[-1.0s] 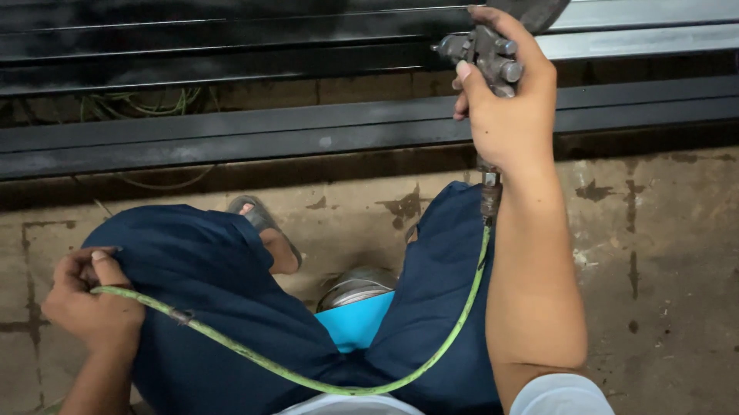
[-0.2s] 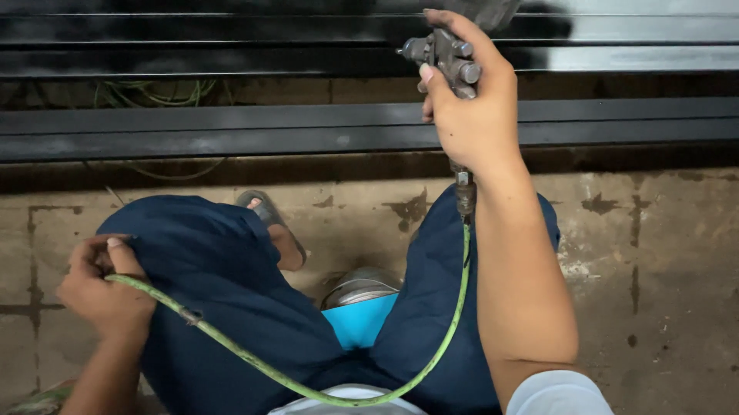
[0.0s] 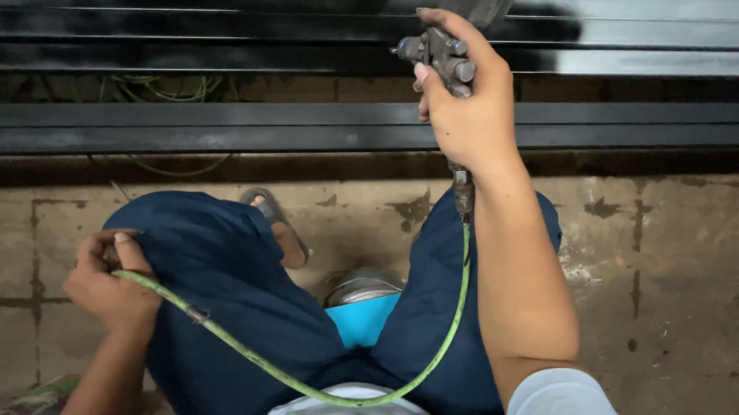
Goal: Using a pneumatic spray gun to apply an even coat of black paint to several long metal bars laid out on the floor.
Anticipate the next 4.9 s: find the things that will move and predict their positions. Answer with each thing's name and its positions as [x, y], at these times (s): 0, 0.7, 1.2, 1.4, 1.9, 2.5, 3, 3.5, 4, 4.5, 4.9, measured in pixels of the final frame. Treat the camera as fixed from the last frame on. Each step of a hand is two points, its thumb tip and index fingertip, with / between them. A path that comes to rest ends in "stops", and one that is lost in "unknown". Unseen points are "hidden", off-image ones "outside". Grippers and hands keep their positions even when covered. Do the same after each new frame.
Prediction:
grey metal spray gun: [446, 61] [424, 54] [481, 59] [509, 62] [587, 70] [646, 65] [612, 58] [574, 54] [532, 54] [486, 54] [446, 52]
green air hose: [318, 395] [312, 398] [328, 392] [330, 388] [345, 374] [345, 354] [345, 365] [339, 375] [335, 385] [328, 392] [323, 395]
right hand: [423, 67]/[421, 18] [399, 62]/[397, 12] [457, 63]/[461, 15] [484, 67]/[492, 21] [563, 68]/[576, 29] [618, 58]/[652, 23] [586, 57]/[616, 17] [547, 52]/[570, 11] [507, 53]/[525, 9] [462, 58]/[466, 10] [425, 60]/[424, 9]

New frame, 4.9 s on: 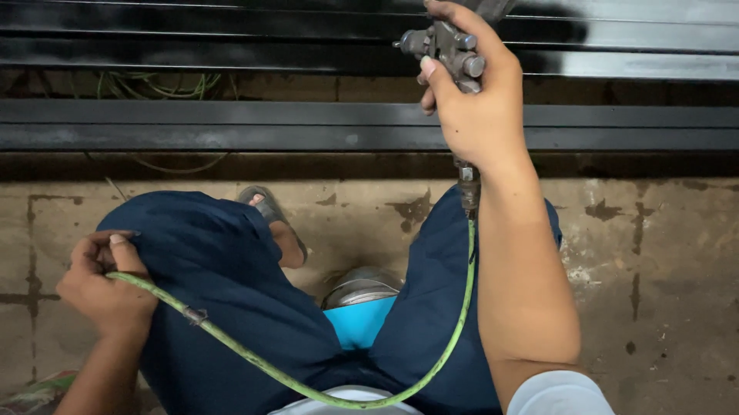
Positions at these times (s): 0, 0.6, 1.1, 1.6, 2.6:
grey metal spray gun: [453, 54] [466, 49] [543, 65] [454, 65] outside
green air hose: [321, 399] [311, 392] [332, 396] [320, 404] [332, 367]
right hand: [430, 62]/[430, 10] [443, 54]/[451, 7] [515, 63]/[531, 20] [430, 72]/[426, 22] [432, 7]/outside

